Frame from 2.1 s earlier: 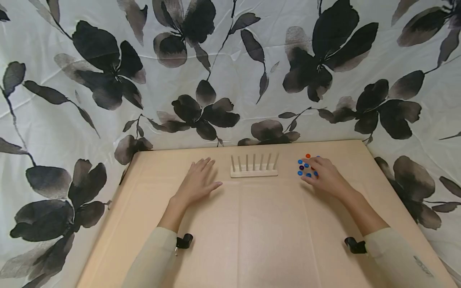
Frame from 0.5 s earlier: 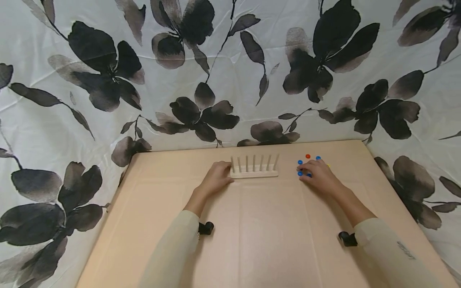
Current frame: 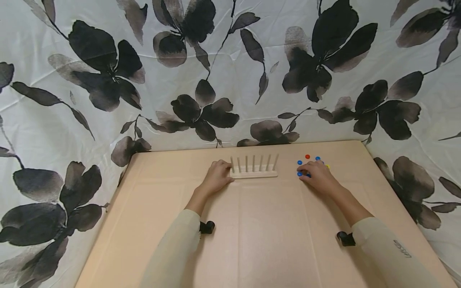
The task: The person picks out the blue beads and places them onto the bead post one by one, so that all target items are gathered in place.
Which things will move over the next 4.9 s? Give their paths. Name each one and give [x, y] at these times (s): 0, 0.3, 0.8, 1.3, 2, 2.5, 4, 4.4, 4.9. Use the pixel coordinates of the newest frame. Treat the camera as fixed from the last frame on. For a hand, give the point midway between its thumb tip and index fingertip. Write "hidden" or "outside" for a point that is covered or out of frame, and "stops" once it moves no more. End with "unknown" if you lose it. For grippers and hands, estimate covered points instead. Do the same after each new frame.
blue bead: [300, 174] [299, 174] [299, 171] [296, 168] [283, 151] [264, 149] [230, 155] stops
right hand: [299, 175] [299, 175] [298, 173] [296, 168] [282, 152] [263, 151] [228, 156] [227, 159] [227, 159]

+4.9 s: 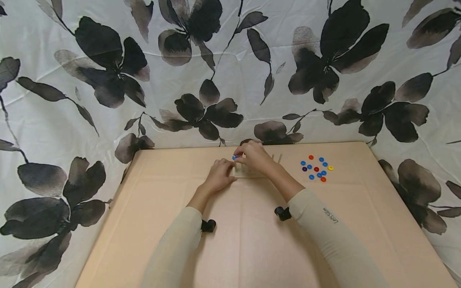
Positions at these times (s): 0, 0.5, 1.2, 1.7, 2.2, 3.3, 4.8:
blue bead: [234, 157] [234, 159] [236, 170] stops
blue bead: [311, 177] [311, 177] [311, 177] [311, 177] [311, 177] [311, 177] [301, 166]
right hand: [233, 159] [233, 160] [242, 153] [271, 151] [301, 161] [310, 177] [301, 168]

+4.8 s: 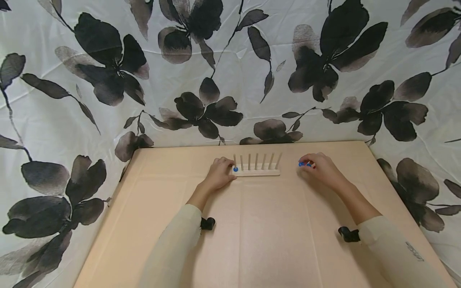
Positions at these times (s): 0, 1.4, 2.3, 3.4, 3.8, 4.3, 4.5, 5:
blue bead: [301, 164] [258, 147] [236, 151] [235, 154] [234, 155] [234, 156] [236, 166] [236, 166]
right hand: [300, 166] [256, 148] [234, 153] [233, 155] [233, 156] [233, 156] [234, 155] [246, 149]

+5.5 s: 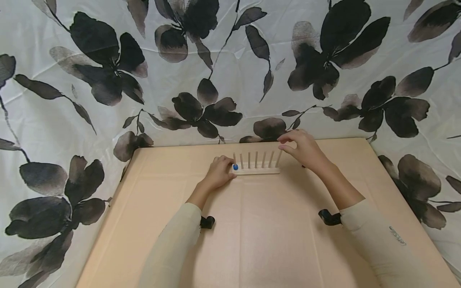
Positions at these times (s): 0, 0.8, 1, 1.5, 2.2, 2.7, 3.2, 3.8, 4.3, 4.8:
blue bead: [319, 173] [319, 173] [319, 173] [318, 173] [316, 172] [316, 172] [314, 169] [300, 158] [287, 144] [266, 144]
right hand: [278, 144] [316, 165] [319, 171] [318, 175] [316, 176] [316, 175] [314, 172] [301, 159] [287, 145] [265, 145]

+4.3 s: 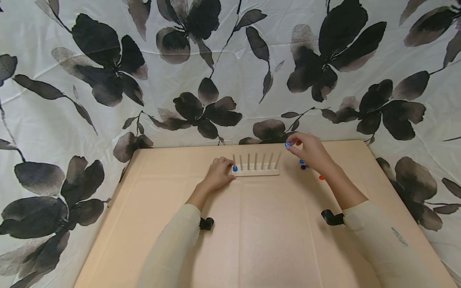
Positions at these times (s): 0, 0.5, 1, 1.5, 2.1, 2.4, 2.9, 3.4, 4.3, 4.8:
blue bead: [287, 144] [267, 144] [249, 147] [238, 148] [233, 152] [234, 153] [233, 154] [235, 166] stops
right hand: [287, 146] [266, 146] [248, 149] [237, 149] [232, 153] [232, 155] [232, 155] [233, 155] [257, 148] [288, 148]

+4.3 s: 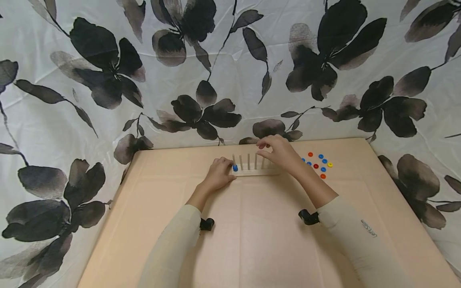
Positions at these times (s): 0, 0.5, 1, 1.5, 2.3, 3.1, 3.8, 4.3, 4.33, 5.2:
blue bead: [323, 170] [323, 170] [323, 170] [323, 170] [323, 171] [326, 171] [316, 159] [297, 148] [295, 148] [259, 147]
right hand: [256, 150] [288, 150] [316, 159] [323, 168] [323, 172] [327, 170] [315, 159] [297, 150] [295, 150] [258, 149]

